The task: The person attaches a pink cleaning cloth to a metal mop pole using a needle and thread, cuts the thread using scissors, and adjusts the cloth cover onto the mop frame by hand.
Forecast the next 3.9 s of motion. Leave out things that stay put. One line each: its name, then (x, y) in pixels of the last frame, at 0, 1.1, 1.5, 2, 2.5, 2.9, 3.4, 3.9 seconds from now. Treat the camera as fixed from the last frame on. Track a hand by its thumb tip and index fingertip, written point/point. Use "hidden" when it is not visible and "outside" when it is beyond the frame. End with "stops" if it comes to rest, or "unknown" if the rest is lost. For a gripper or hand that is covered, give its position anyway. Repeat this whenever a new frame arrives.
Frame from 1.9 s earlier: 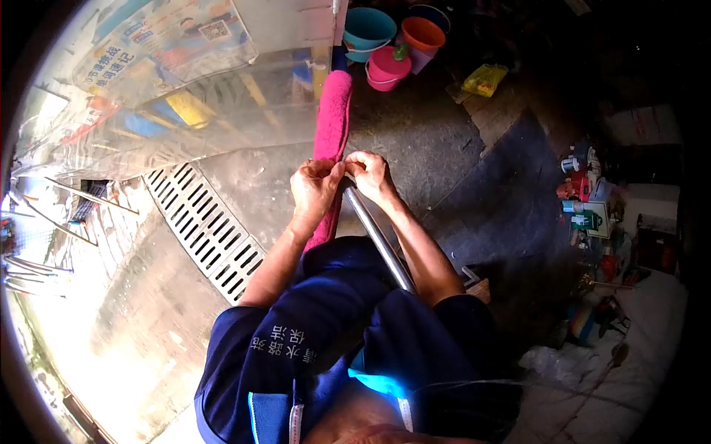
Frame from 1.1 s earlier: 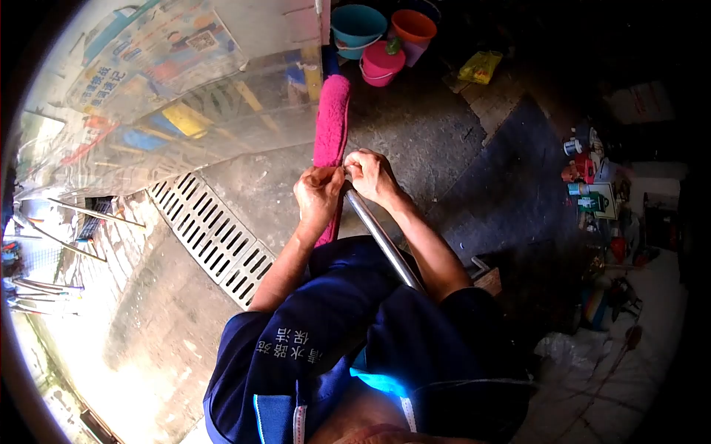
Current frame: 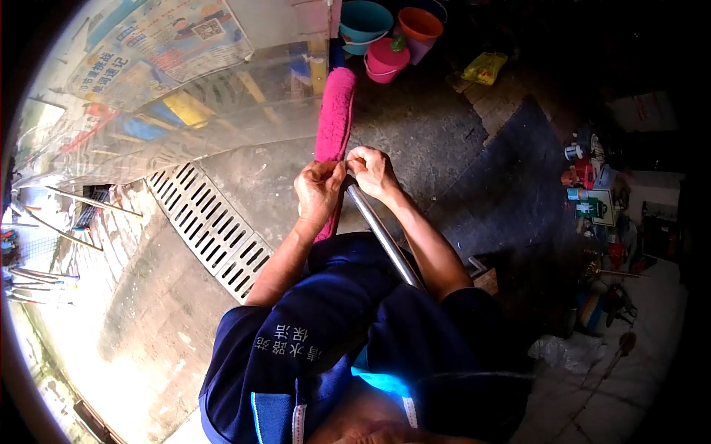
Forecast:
right hand: (353, 160)/(350, 162) (352, 161)/(350, 159) (349, 160)/(346, 159) (348, 160)/(345, 161) (352, 161)/(348, 162) (348, 159)/(345, 160) (350, 157)/(349, 147) (350, 151)/(350, 148)

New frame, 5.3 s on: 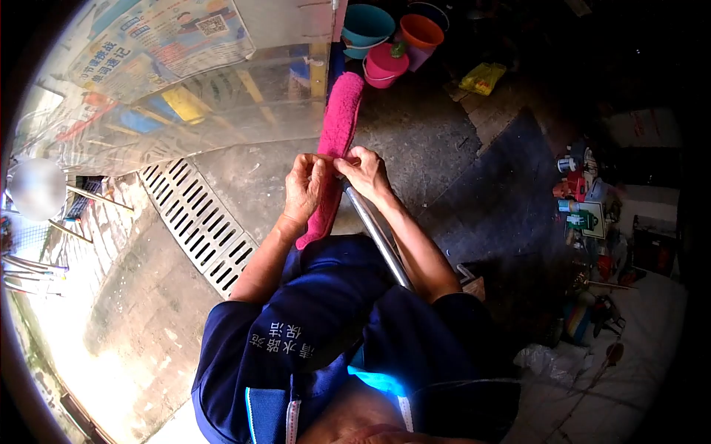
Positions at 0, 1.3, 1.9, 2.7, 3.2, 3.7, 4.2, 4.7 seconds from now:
metal mop with pink cloth cover: (334, 149) (335, 155) (335, 157) (336, 152) (339, 145) (342, 144) (343, 160) (346, 159)
sewing needle with thread: hidden hidden (352, 164) (349, 164) (349, 162) (352, 157) (371, 155) (386, 154)
left hand: (320, 160)/(321, 161) (321, 152)/(323, 156) (324, 158)/(326, 159) (339, 169)/(339, 165) (341, 162)/(342, 162) (347, 161)/(348, 164) (331, 149)/(320, 138) (340, 150)/(344, 139)
right hand: (335, 159)/(346, 163) (362, 148)/(360, 154) (357, 159)/(358, 167) (361, 156)/(358, 165) (356, 160)/(355, 166) (353, 157)/(354, 157) (376, 153)/(377, 150) (393, 150)/(393, 147)

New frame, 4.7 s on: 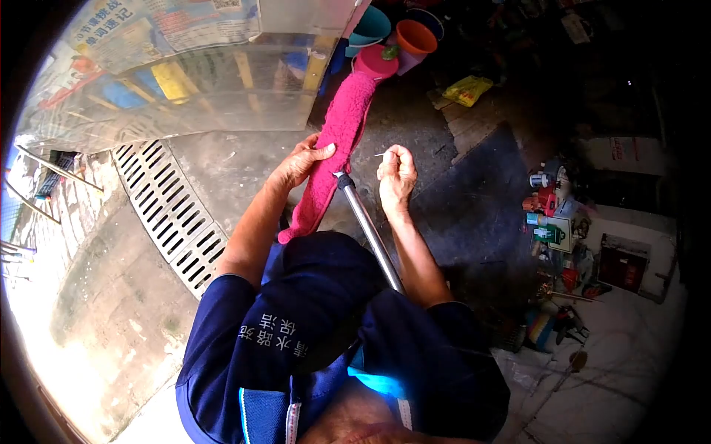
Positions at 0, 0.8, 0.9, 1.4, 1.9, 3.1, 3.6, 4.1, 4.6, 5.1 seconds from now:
metal mop with pink cloth cover: (337, 155) (333, 165) (331, 167) (329, 168) (327, 167) (325, 165) (321, 163) stops
sewing needle with thread: (380, 154) hidden hidden hidden hidden hidden (357, 161) (339, 158) stops
left hand: (334, 146)/(336, 135) (346, 157)/(326, 129) (346, 157)/(324, 128) (342, 156)/(323, 129) (341, 154)/(323, 128) (343, 150)/(321, 126) (333, 151)/(329, 124) (329, 150)/(322, 122) stops
right hand: (388, 152)/(387, 149) (378, 148)/(371, 146) (378, 147)/(370, 146) (388, 133)/(379, 134) (384, 133)/(377, 133) (379, 131)/(369, 130) (359, 160)/(356, 160) (342, 160)/(342, 161) stops

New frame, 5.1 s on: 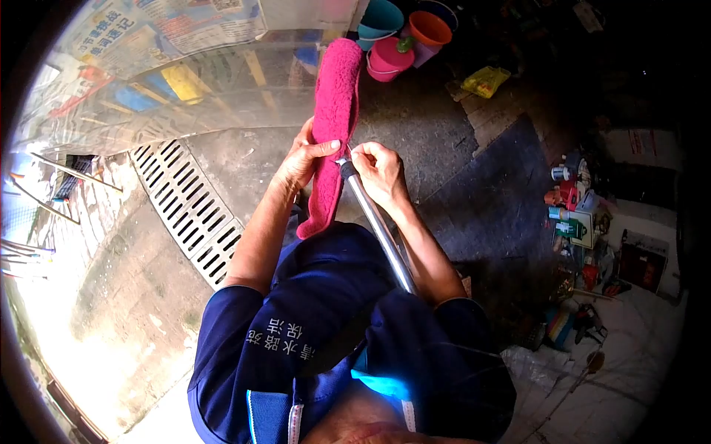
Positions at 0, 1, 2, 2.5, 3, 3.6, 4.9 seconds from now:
sewing needle with thread: (350, 149) (351, 147) (352, 148) (350, 144) (348, 139) (359, 140) (438, 121)
left hand: (340, 143)/(332, 114) (341, 143)/(334, 113) (341, 138)/(333, 110) (318, 132)/(333, 113) (320, 138)/(329, 110) (340, 136)/(338, 96) (334, 139)/(347, 118)
right hand: (356, 153)/(356, 154) (356, 149)/(356, 151) (359, 147)/(358, 150) (372, 131)/(366, 130) (352, 141)/(352, 139) (366, 144)/(365, 140) (433, 130)/(429, 129)

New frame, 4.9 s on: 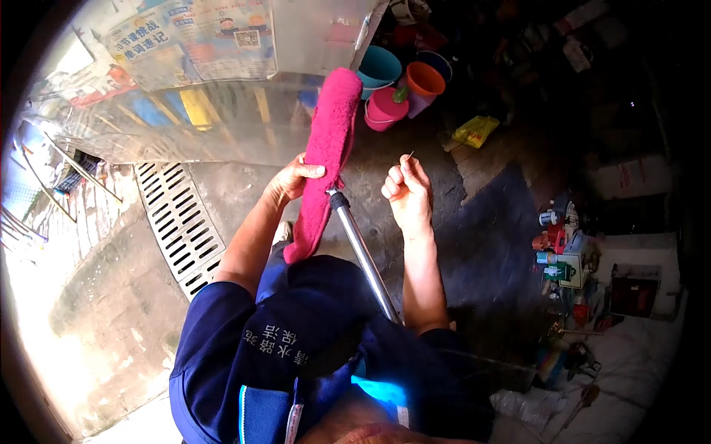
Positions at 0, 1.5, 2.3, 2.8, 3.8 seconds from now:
metal mop with pink cloth cover: (327, 180) (344, 173) (362, 221) (365, 216) (369, 215)
sewing needle with thread: (411, 155) hidden hidden hidden (380, 206)
left hand: (323, 170)/(336, 154) (336, 167)/(334, 145) (352, 221)/(365, 208) (363, 211)/(368, 204) (365, 206)/(374, 201)
right hand: (407, 163)/(403, 163) (359, 220)/(375, 203) (375, 272)/(388, 257) (415, 198)/(414, 197) (391, 204)/(389, 202)

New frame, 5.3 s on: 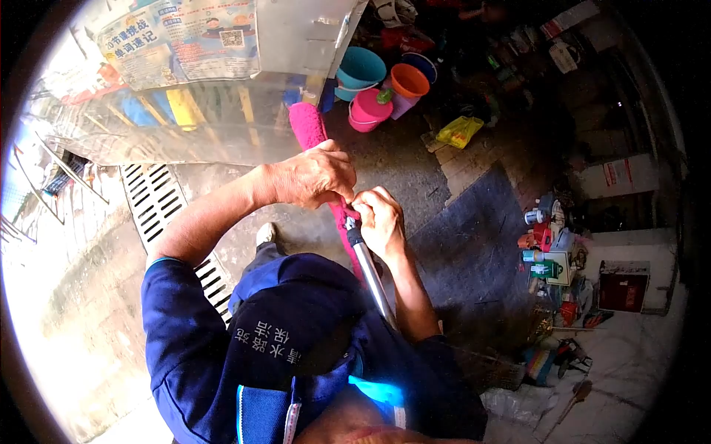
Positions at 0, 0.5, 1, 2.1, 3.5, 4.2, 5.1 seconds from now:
right hand: (361, 205)/(359, 202) (353, 209)/(352, 208) (354, 214)/(352, 209) (352, 211)/(351, 208) (353, 206)/(356, 197) (348, 204)/(349, 197) (350, 226)/(363, 211)

